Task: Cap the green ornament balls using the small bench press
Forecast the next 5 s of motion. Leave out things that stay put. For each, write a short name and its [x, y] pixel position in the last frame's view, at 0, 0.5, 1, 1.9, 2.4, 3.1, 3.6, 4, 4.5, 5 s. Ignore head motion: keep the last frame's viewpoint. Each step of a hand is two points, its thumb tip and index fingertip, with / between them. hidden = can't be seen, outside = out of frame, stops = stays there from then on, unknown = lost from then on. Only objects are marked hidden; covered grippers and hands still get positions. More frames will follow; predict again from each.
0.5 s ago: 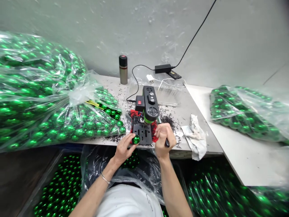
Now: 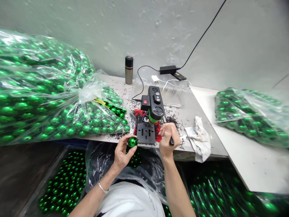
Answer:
green ornament ball: [132, 142] [135, 142] [137, 144] [159, 159] [187, 179] hidden hidden hidden hidden hidden
green ornament ball: hidden hidden hidden hidden hidden hidden hidden hidden [128, 117] [142, 129]
black press lever handle: [169, 136] [169, 136] [171, 131] stops
left hand: [135, 146]/[131, 136] [131, 143]/[138, 138] [133, 142]/[142, 139] [157, 156]/[160, 153] [133, 134]/[132, 134] [121, 120]/[120, 116] [118, 125]/[116, 118] [130, 121]/[129, 118] [129, 117]/[130, 114] [145, 129]/[143, 126]
right hand: [168, 127]/[161, 136] [167, 127]/[160, 134] [161, 127]/[171, 118] [156, 161]/[160, 154] [183, 176]/[187, 176] [186, 165]/[183, 160] [143, 164]/[138, 164] [144, 163]/[140, 163] [145, 161]/[141, 162] [146, 163]/[142, 164]

